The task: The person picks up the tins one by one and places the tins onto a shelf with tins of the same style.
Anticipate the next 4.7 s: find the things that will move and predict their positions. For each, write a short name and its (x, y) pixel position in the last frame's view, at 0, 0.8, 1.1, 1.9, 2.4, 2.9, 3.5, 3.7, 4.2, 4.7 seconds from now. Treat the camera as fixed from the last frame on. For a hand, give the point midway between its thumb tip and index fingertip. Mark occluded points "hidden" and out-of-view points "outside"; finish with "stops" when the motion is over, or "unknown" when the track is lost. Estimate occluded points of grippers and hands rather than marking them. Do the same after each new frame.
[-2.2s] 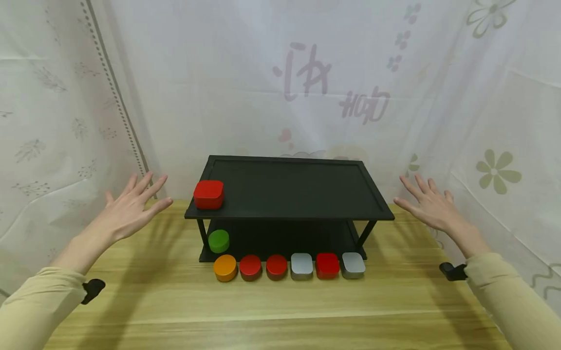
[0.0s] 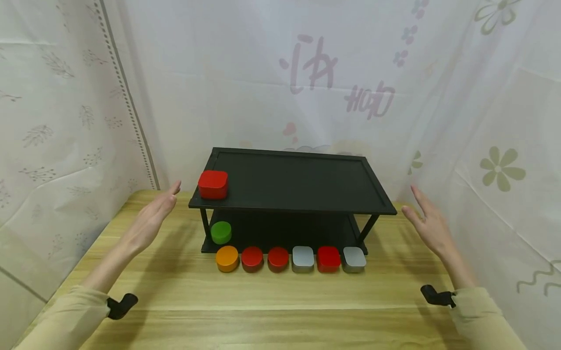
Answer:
right hand: (404, 197) (397, 202) (396, 204) (389, 216) (385, 225) (377, 231) (367, 238) (361, 242) (351, 250) (347, 257)

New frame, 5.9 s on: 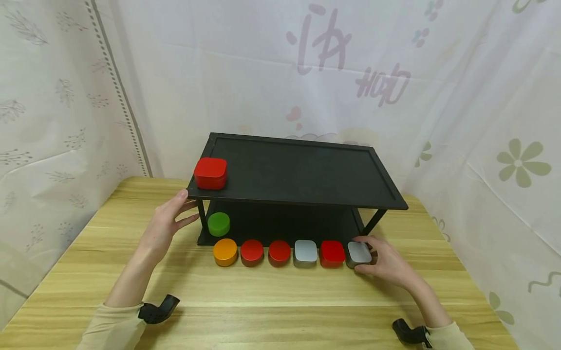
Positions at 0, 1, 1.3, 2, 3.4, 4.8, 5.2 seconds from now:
silver square tin: (359, 254) (360, 253) (361, 250) (360, 248) (349, 241) (321, 198) (310, 190)
right hand: (348, 257) (350, 255) (350, 253) (349, 251) (339, 245) (310, 201) (298, 192)

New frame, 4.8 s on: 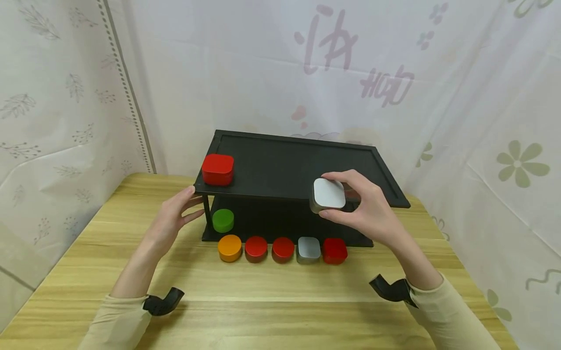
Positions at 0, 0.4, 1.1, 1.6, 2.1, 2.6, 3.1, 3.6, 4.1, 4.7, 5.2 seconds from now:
silver square tin: (327, 195) (316, 187) (292, 175) (279, 173) (271, 171) (267, 172) stops
right hand: (316, 198) (304, 189) (280, 176) (268, 174) (260, 172) (254, 172) (254, 172) (255, 172) (258, 170) (276, 174) (289, 180)

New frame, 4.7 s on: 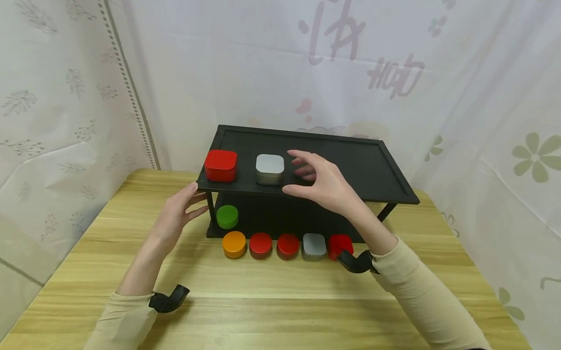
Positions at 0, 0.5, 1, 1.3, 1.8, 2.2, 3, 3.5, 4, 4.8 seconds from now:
right hand: (280, 170) (292, 176) (305, 183) (316, 189) (325, 196) (332, 204) (334, 223) (333, 227) (332, 231) (331, 240)

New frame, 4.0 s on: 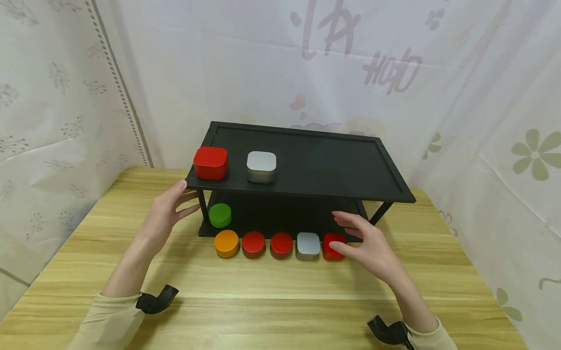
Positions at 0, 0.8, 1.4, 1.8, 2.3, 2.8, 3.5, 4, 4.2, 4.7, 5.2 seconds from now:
right hand: (325, 230) (325, 240) (325, 243) (327, 245) (326, 247) (326, 248) (326, 247) (327, 244) (328, 243) (326, 240) (323, 236)

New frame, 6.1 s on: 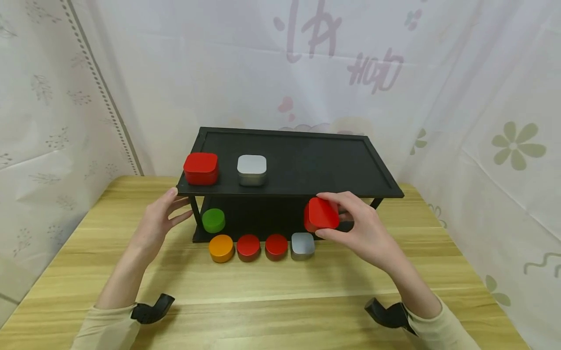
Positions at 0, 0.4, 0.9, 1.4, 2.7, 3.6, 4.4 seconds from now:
red square tin: (321, 215) (320, 203) (319, 191) (312, 180) (302, 171) stops
right hand: (311, 217) (312, 204) (310, 192) (302, 179) (292, 170) stops

